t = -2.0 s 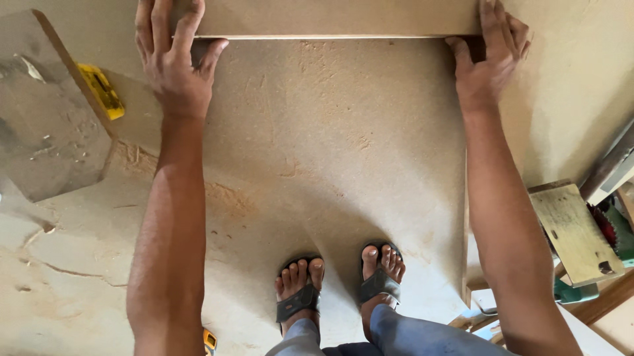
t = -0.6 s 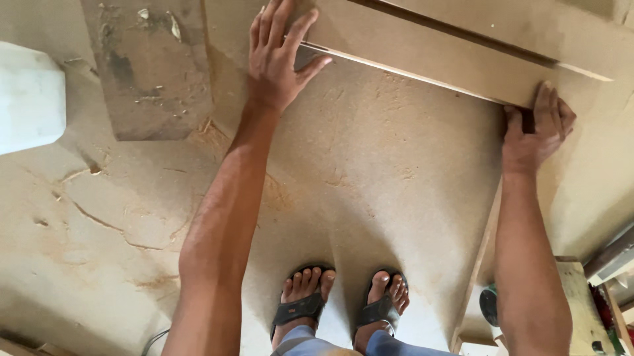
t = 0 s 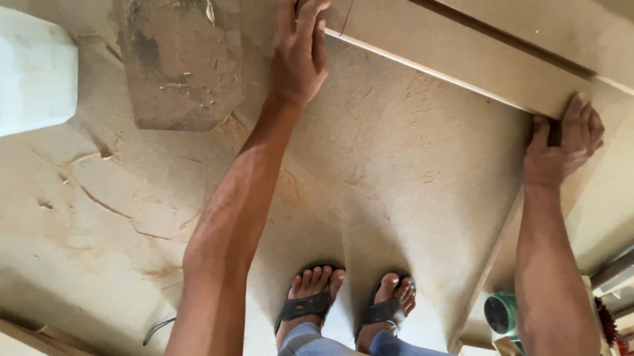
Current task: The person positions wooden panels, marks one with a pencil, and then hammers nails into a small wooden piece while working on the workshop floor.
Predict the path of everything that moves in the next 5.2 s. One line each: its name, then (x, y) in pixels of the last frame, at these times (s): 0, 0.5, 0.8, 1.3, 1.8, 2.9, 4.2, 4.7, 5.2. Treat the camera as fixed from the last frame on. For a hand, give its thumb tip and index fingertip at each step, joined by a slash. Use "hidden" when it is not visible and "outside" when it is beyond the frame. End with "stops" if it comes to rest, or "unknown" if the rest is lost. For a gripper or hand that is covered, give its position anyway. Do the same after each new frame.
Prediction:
short MDF strip: (466, 57) (463, 61) (464, 62) (459, 64) (461, 61) (446, 61) (444, 147) (427, 146) (331, 183)
left hand: (317, 19)/outside (345, 35)/outside (353, 51)/outside (346, 45)/outside (345, 46)/outside (346, 32)/(324, 2) (453, 179)/(489, 160) (448, 170)/(478, 147) (367, 200)/(384, 179)
right hand: (543, 130)/(576, 100) (538, 133)/(591, 101) (538, 130)/(591, 100) (540, 128)/(582, 99) (538, 129)/(579, 100) (488, 113)/(550, 68) outside unknown

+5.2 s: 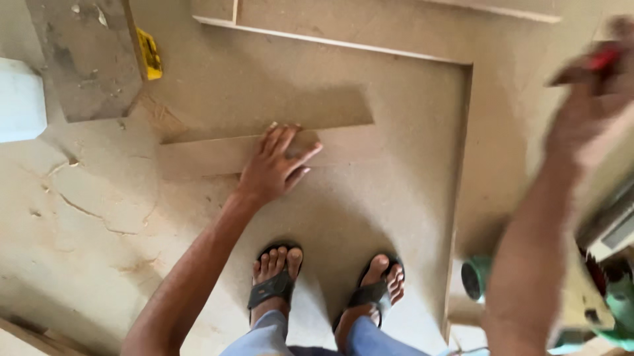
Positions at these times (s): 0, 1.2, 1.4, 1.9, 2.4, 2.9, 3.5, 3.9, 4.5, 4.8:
short MDF strip: (269, 153) (266, 146) (272, 148) (281, 143) (266, 144) stops
red carpenter pencil: (602, 59) (432, 149) (423, 159) (421, 154) (421, 153) (419, 154) (422, 151) (422, 151) (422, 153) (424, 142)
left hand: (311, 167)/(320, 143) (351, 158)/(351, 116) (351, 158)/(354, 117) (349, 158)/(353, 116) (347, 157)/(346, 117) stops
right hand: (577, 71)/(576, 50) (402, 154)/(402, 144) (397, 153)/(395, 143) (396, 150)/(391, 145) (390, 150)/(387, 146) (388, 152)/(385, 148) (390, 148)/(388, 144) (389, 147)/(386, 144) (391, 148)/(387, 145) (392, 141)/(388, 138)

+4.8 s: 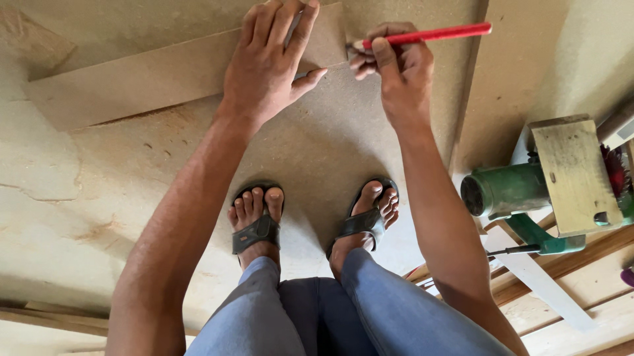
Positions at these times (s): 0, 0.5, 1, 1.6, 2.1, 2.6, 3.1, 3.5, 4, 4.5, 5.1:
short MDF strip: (192, 69) (192, 68) (189, 68) (188, 69) (189, 70) (202, 72) (274, 106) (401, 149) (486, 187) (513, 212) (501, 171)
red carpenter pencil: (422, 36) (422, 35) (423, 16) (423, 14) outside (392, 34) stops
green circular saw with metal base plate: (555, 185) (555, 185) (555, 185) (555, 185) (555, 185) (555, 185) (555, 185) (555, 185) (555, 185) (555, 185) (541, 194)
left hand: (319, 75)/(306, 8) (318, 74)/(306, 7) (320, 74)/(307, 8) (321, 74)/(307, 8) (320, 73)/(310, 2) (275, 94)/(260, 20) (317, 123)/(303, 67) (438, 144)/(426, 105) (549, 178)/(541, 143) (522, 229)/(588, 179) (526, 185)/(564, 165)
right hand: (378, 39)/(371, 36) (378, 35)/(373, 34) (378, 20)/(374, 21) (379, 15)/(374, 15) outside/(384, 8) (418, 100)/(428, 98) (570, 289)/(571, 282) (572, 248)/(597, 248) (560, 263)/(597, 267) (586, 209)/(553, 197) (500, 239)/(521, 230)

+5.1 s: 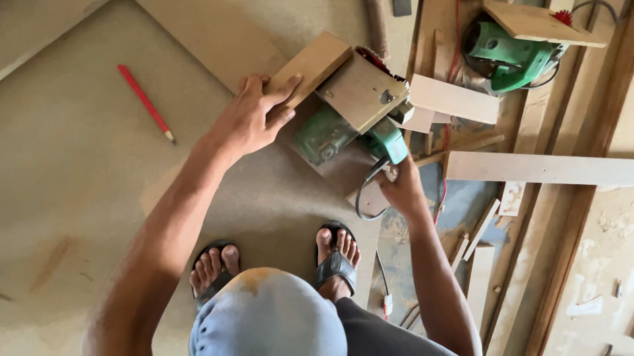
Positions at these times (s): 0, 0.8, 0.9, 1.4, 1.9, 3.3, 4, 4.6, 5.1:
short MDF strip: (253, 121) (262, 108) (262, 107) (261, 108) (263, 109) stops
right hand: (381, 165)/(388, 144) (364, 154)/(370, 138) stops

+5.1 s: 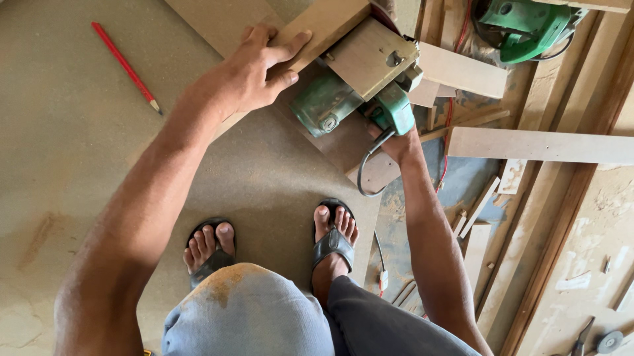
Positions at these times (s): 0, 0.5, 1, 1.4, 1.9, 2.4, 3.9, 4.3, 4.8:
short MDF strip: (262, 77) (262, 79) (266, 83) (271, 89) (277, 97) (279, 124) outside outside outside
green circular saw with metal base plate: (363, 74) (361, 74) (362, 74) (362, 75) (363, 74) (357, 51) (331, 102) stops
left hand: (297, 79)/(304, 39) (300, 81)/(308, 40) (304, 88)/(311, 48) (309, 91)/(317, 50) (313, 99)/(324, 57) (323, 131)/(345, 86) outside outside outside
right hand: (369, 128)/(371, 110) (371, 126)/(372, 109) (370, 127)/(371, 110) (370, 126)/(370, 110) (368, 124)/(370, 110) (369, 124)/(373, 101) outside outside outside

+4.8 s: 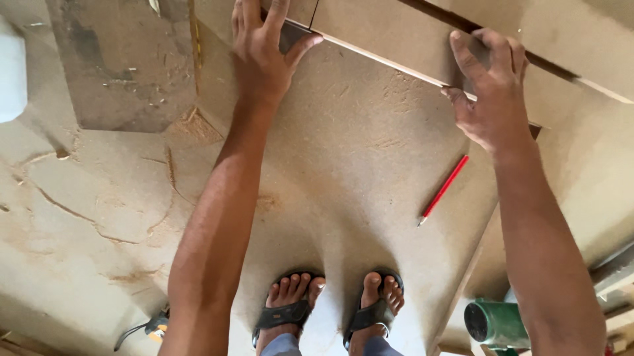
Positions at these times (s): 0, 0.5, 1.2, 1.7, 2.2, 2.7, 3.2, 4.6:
short MDF strip: (431, 54) (435, 53) (433, 55) (428, 54) (434, 57) (433, 56) (434, 59) (454, 79)
left hand: (319, 44)/outside (317, 46)/outside (319, 64)/outside (323, 46)/(281, 0) (321, 43)/(279, 5) (322, 41)/(282, 11) (323, 45)/(277, 11) (314, 46)/(284, 3)
right hand: (444, 96)/(452, 43) (425, 89)/(434, 35) (410, 51)/(428, 10) (385, 75)/(393, 15) (389, 70)/(395, 17) (391, 71)/(395, 18) (369, 60)/(374, 25) unknown

